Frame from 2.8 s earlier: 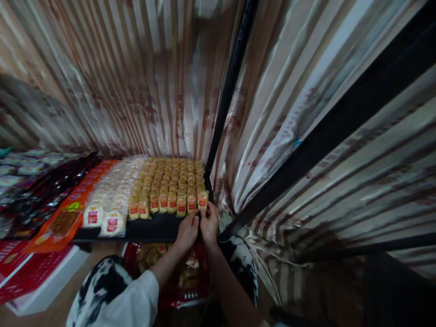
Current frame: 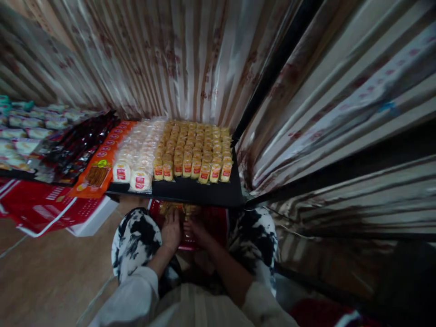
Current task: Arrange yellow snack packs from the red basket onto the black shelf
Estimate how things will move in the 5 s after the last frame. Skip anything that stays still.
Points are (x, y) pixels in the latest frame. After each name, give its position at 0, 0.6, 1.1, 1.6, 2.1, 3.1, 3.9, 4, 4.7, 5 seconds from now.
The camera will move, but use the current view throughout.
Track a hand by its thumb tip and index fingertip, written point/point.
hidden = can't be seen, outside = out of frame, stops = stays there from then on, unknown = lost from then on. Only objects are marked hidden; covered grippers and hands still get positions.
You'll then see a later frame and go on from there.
yellow snack pack with red label: hidden (185, 222) (191, 217) (193, 215) (202, 199) (243, 130) (239, 137) (239, 137) (237, 139) (238, 141)
left hand: (175, 225)/(177, 210) (182, 233)/(182, 217) (183, 232)/(187, 219) (188, 227)/(189, 217) (196, 201)/(193, 198) (241, 131)/(244, 121) (237, 138)/(240, 138) (238, 138)/(240, 139) (236, 137)/(239, 138) (238, 135)/(241, 130)

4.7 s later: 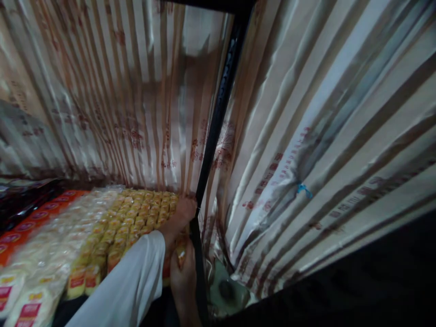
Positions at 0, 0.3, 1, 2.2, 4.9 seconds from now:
left hand: (193, 206)/(196, 206) (192, 205)/(196, 198) (190, 205)/(193, 201) (192, 207)/(197, 204) outside
right hand: (177, 251)/(185, 236) (176, 250)/(187, 237) (176, 249)/(184, 237) (177, 249)/(188, 235) outside

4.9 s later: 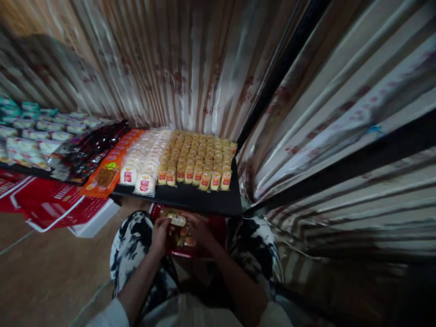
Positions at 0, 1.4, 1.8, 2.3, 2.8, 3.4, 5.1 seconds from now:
yellow snack pack with red label: (176, 219) (194, 203) (210, 170) (242, 147) (241, 151) (239, 151) (235, 152)
left hand: (171, 219)/(168, 220) (194, 206)/(192, 202) (212, 169)/(207, 160) (244, 146)/(250, 139) (240, 150)/(244, 153) (241, 147)/(241, 148) unknown
right hand: (190, 225)/(180, 215) (203, 205)/(197, 205) (230, 182)/(235, 173) (227, 178)/(230, 170) (227, 179)/(230, 171) (227, 179)/(229, 172) (183, 228)/(178, 226)

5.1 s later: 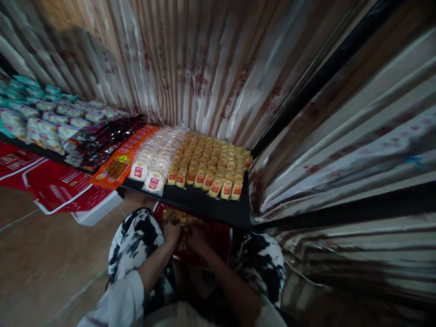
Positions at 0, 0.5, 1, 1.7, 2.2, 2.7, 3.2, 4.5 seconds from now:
yellow snack pack with red label: hidden hidden hidden (189, 234) (191, 230) (223, 181) (260, 163) (255, 164)
right hand: (186, 232)/(181, 230) (183, 231)/(183, 229) (190, 216)/(186, 221) (190, 227)/(187, 227) (196, 230)/(190, 223) (246, 192)/(250, 183) (241, 187)/(242, 182) (245, 188)/(244, 182)

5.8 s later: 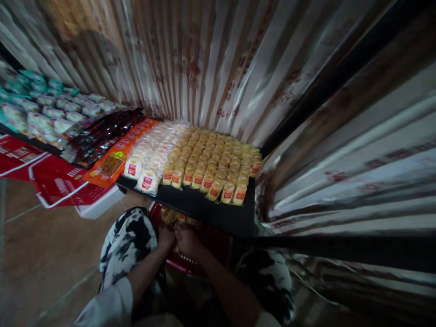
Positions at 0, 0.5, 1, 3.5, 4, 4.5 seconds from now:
yellow snack pack with red label: hidden hidden (169, 220) (263, 167) (262, 165) (258, 168)
left hand: (174, 231)/(178, 228) (174, 237)/(178, 231) (172, 222)/(169, 217) (267, 167)/(271, 168) (264, 167)/(267, 166) (262, 168)/(264, 163)

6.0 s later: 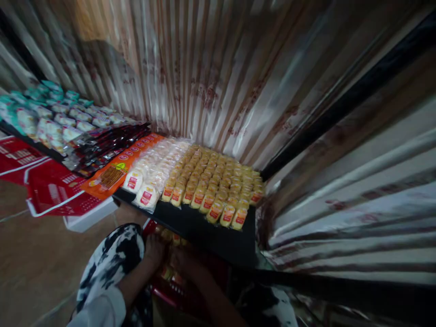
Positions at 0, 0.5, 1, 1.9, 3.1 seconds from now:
yellow snack pack with red label: hidden hidden (176, 259) (187, 259) (258, 201)

